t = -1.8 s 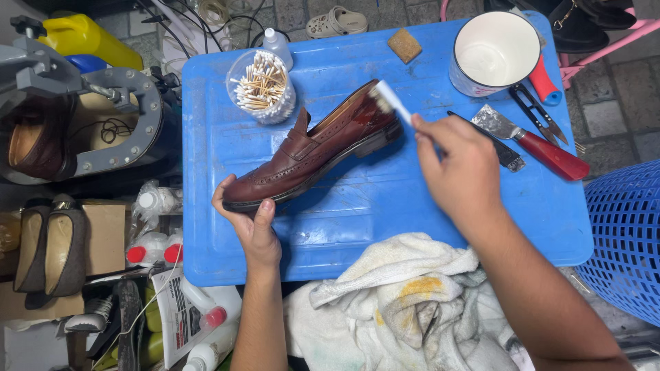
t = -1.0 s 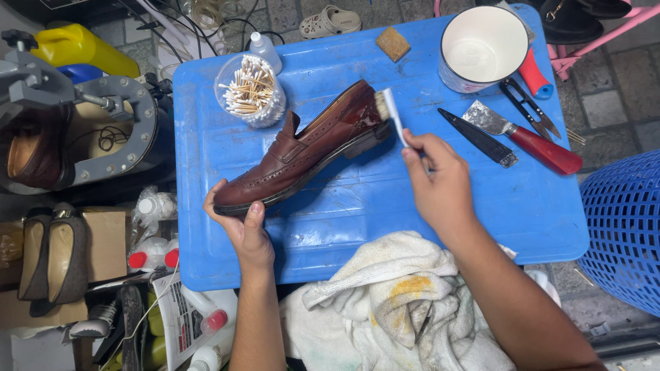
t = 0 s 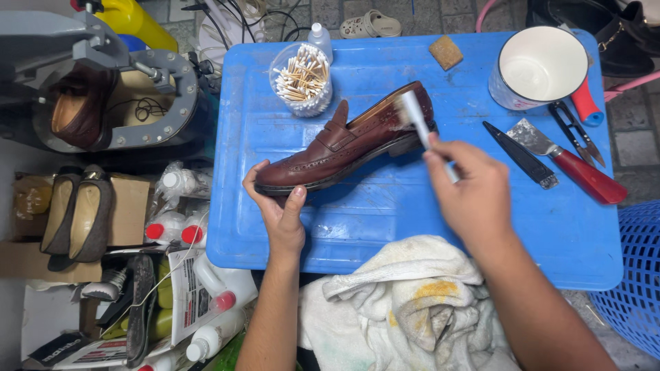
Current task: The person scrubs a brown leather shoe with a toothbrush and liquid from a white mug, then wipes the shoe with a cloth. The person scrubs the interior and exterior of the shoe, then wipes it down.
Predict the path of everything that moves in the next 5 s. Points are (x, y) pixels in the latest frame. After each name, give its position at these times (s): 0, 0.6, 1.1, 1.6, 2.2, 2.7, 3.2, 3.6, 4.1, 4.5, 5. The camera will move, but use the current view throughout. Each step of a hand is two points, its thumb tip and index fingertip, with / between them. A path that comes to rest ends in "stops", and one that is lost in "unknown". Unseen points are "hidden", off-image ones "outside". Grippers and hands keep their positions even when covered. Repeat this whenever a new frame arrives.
brown leather loafer: (345, 142) (345, 140) (349, 151) (350, 163) (355, 170) (353, 171) (354, 167) (359, 159) (363, 154) (353, 152) (353, 149)
white toothbrush: (426, 134) (449, 113) (462, 143) (466, 148) (458, 156) (458, 172) (462, 161) (574, 75) (531, 85) (446, 130) (402, 160)
left hand: (301, 188)/(264, 163) (295, 188)/(260, 160) (293, 193)/(264, 156) (314, 219)/(277, 164) (326, 226)/(286, 159) (329, 224)/(281, 160) (333, 224)/(282, 162) (343, 219)/(287, 161) (345, 216)/(286, 162) (330, 213)/(265, 165) (324, 209)/(261, 165)
right hand: (430, 152)/(431, 139) (453, 128)/(452, 122) (465, 160)/(460, 150) (472, 169)/(467, 156) (462, 179)/(460, 165) (459, 193)/(459, 178) (465, 178)/(468, 163) (572, 88)/(583, 75) (537, 110)/(543, 92) (448, 155)/(449, 137) (412, 177)/(412, 170)

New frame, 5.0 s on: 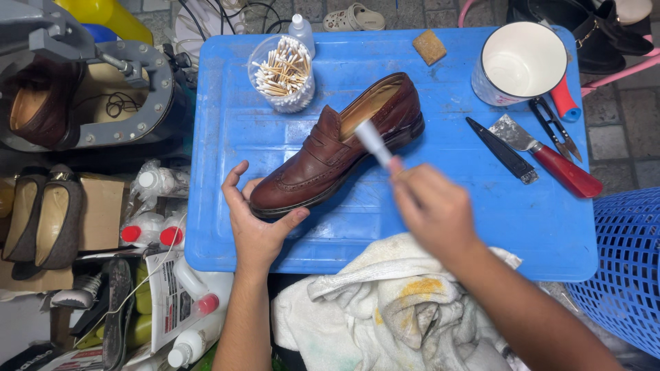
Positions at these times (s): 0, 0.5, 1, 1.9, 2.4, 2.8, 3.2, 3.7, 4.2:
brown leather loafer: (337, 147) (327, 133) (329, 128) (332, 132) (355, 130) (355, 125) (357, 126) (358, 127) (356, 134)
white toothbrush: (387, 159) (379, 148) (416, 115) (510, 94) (539, 69) (436, 109) (416, 124) (402, 140) (409, 134)
left hand: (309, 210)/(242, 165) (288, 185)/(245, 157) (284, 177)/(256, 150) (286, 185)/(251, 152) (306, 177)/(289, 145) (324, 175)/(302, 134) (332, 180)/(303, 139) (334, 183)/(306, 143) (337, 195)/(311, 150)
right hand: (397, 176)/(397, 169) (387, 168)/(388, 156) (406, 140)/(410, 131) (516, 120)/(523, 101) (557, 73)/(552, 62) (445, 129)/(445, 111) (414, 148)/(416, 135) (411, 156)/(411, 146) (427, 136)/(430, 131)

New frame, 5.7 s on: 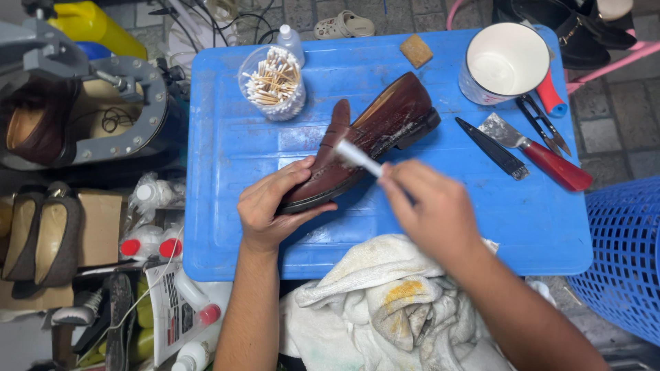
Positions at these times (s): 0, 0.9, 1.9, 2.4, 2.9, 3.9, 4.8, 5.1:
brown leather loafer: (356, 144) (364, 146) (359, 147) (364, 144) (357, 140) (355, 139) (365, 162) (373, 162)
white toothbrush: (375, 167) (533, 66) (443, 114) (456, 102) (413, 139) (383, 162) (531, 75) (510, 81)
left hand: (336, 203)/(306, 170) (342, 204)/(310, 169) (339, 203)/(311, 171) (339, 201)/(313, 171) (337, 195)/(308, 163) (339, 197)/(299, 169) (323, 231)/(299, 172) (351, 228)/(311, 180)
right hand: (385, 176)/(392, 173) (552, 68)/(546, 61) (448, 130)/(451, 118) (462, 118)/(464, 108) (415, 154)/(417, 146) (390, 180)/(392, 171) (542, 84)/(544, 77) (528, 85)/(526, 80)

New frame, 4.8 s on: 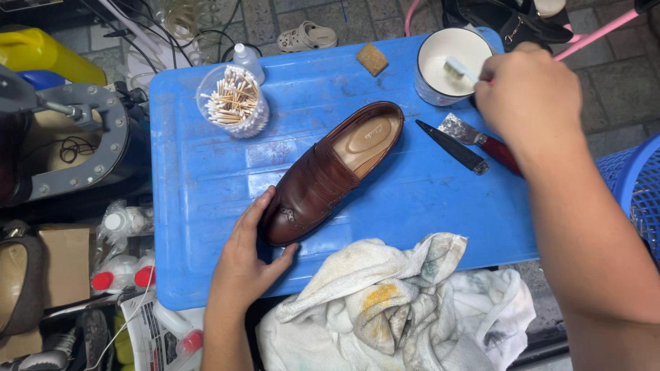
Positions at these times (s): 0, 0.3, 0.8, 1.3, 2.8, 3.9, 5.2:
brown leather loafer: (330, 173) (337, 173) (338, 178) (344, 156) (339, 144) (337, 136) (339, 136)
white toothbrush: (475, 78) (459, 84) (493, 96) (381, 193) (381, 189) (379, 201) (383, 200)
left hand: (296, 245)/(265, 190) (323, 239)/(278, 197) (343, 166)/(343, 156) (347, 140)/(350, 130) (320, 118)/(331, 122) (306, 110)/(309, 113) (314, 112)/(319, 114)
right hand: (486, 86)/(488, 80) (475, 87)/(473, 82) (499, 111)/(502, 100) (389, 203)/(390, 192) (387, 198)/(388, 191) (386, 211)/(383, 202) (394, 206)/(397, 203)

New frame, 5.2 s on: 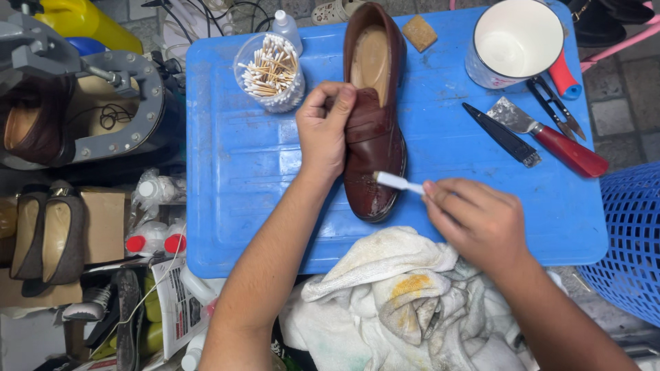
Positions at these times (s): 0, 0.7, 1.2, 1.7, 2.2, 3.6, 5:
brown leather loafer: (373, 116) (373, 119) (367, 126) (363, 139) (373, 143) stops
white toothbrush: (416, 188) (399, 218) (391, 204) (534, 47) (532, 53) (418, 141) (419, 140)
left hand: (349, 89)/(353, 92) (378, 98)/(373, 98) (342, 92)/(343, 102) (377, 124)/(368, 119) (377, 114)/(373, 113) (334, 118)/(363, 71) (371, 130)/(388, 98)
right hand: (427, 194)/(431, 192) (413, 224)/(412, 218) (399, 211)/(403, 206) (546, 64)/(551, 56) (542, 71)/(552, 58) (427, 148)/(429, 139) (431, 150)/(434, 140)

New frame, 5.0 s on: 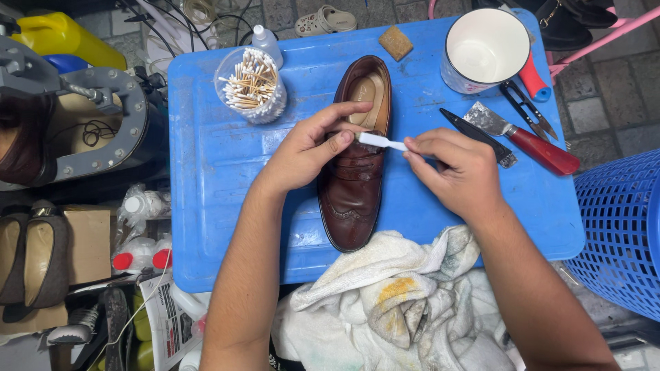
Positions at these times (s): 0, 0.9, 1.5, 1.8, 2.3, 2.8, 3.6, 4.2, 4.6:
brown leather loafer: (355, 154) (353, 155) (356, 156) (357, 156) (355, 155) (352, 155) (408, 151) (370, 182) (370, 181)
white toothbrush: (398, 145) (398, 152) (392, 157) (401, 170) (391, 177) (404, 179) (522, 172) (413, 181) (413, 181)
left hand: (352, 138)/(366, 106) (351, 139)/(366, 118) (353, 132)/(372, 119) (356, 132)/(374, 122) (353, 129)/(371, 121) (351, 131)/(366, 123) (395, 124)/(398, 104) (360, 173)/(346, 139) (356, 171)/(347, 132)
right hand: (410, 155)/(412, 145) (410, 159)/(411, 150) (407, 167)/(405, 155) (413, 176)/(414, 166) (406, 183)/(407, 173) (414, 188)/(416, 178) (534, 186)/(535, 166) (424, 193)/(425, 181) (425, 193)/(428, 184)

